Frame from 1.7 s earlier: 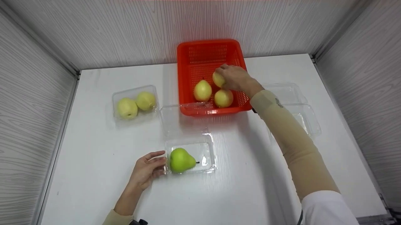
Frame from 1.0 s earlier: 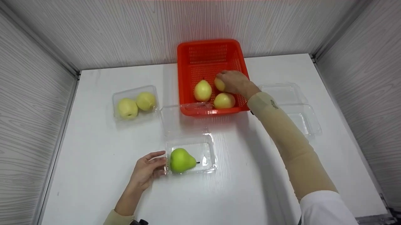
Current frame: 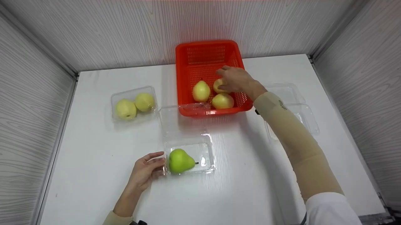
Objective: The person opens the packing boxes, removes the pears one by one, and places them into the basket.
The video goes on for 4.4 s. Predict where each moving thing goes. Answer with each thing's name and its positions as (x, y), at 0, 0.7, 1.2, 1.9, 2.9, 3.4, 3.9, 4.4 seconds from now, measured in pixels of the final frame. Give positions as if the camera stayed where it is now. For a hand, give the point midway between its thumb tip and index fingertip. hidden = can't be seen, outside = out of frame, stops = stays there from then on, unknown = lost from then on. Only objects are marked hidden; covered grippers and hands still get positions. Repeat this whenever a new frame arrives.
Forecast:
right hand: (214, 79) (213, 77) (213, 85) (210, 111) (192, 149) (185, 154) (180, 156) (175, 157)

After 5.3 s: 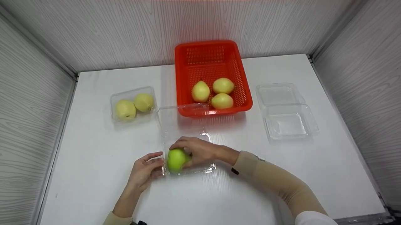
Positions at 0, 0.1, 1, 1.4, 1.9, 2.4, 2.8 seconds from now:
green pear: (179, 159) (179, 158) (186, 147) (194, 141) (204, 131) (212, 112) (215, 100)
right hand: (173, 156) (173, 155) (183, 144) (190, 139) (201, 129) (209, 110) (211, 98)

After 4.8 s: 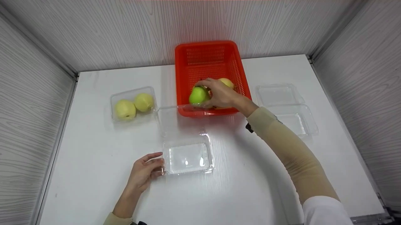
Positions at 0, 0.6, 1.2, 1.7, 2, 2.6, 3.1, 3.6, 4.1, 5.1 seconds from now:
right hand: (194, 94) (190, 97) (189, 100) (191, 100) (191, 99) (196, 96) (202, 92) (215, 93) (220, 111) (211, 139)

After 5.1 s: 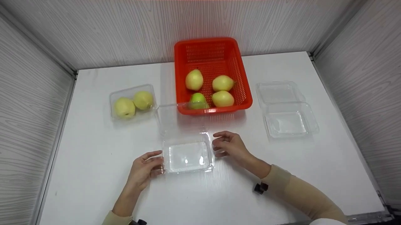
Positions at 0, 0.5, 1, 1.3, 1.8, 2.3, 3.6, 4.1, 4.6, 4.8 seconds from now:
open clear plastic clamshell box: (185, 139) (184, 140) (179, 141) (175, 142) (172, 141) (170, 141) (136, 149) (123, 152) (109, 155) (106, 155)
left hand: (160, 153) (159, 152) (151, 154) (148, 154) (146, 155) (144, 155) (113, 163) (99, 166) (84, 171) (81, 172)
right hand: (211, 137) (206, 143) (199, 144) (195, 145) (193, 131) (190, 124) (158, 132) (146, 136) (133, 141) (130, 142)

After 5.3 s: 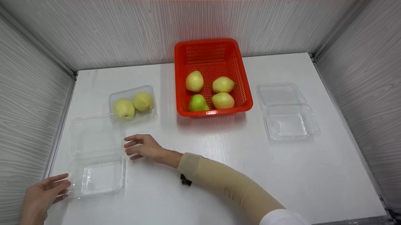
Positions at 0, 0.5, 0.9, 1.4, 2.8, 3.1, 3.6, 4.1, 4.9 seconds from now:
open clear plastic clamshell box: (98, 156) (90, 155) (85, 156) (79, 156) (78, 147) stops
left hand: (70, 175) (62, 177) (56, 177) (46, 176) (80, 119) (92, 116) (101, 116) (107, 115) (112, 116)
right hand: (123, 143) (136, 131) (149, 122) (153, 117) (155, 110) (154, 109) stops

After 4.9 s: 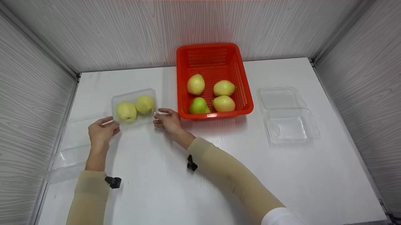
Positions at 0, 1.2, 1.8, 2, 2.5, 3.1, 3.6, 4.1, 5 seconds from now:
clear plastic box with two yellow pears: (135, 108) (140, 116) (143, 121) (145, 123) (147, 128) (147, 128) (149, 131) (153, 136) (162, 143)
left hand: (114, 118) (118, 127) (122, 133) (123, 136) (120, 139) (120, 132) (124, 135) (128, 141) (137, 149)
right hand: (154, 109) (159, 119) (163, 124) (165, 127) (167, 133) (168, 122) (170, 125) (174, 130) (183, 137)

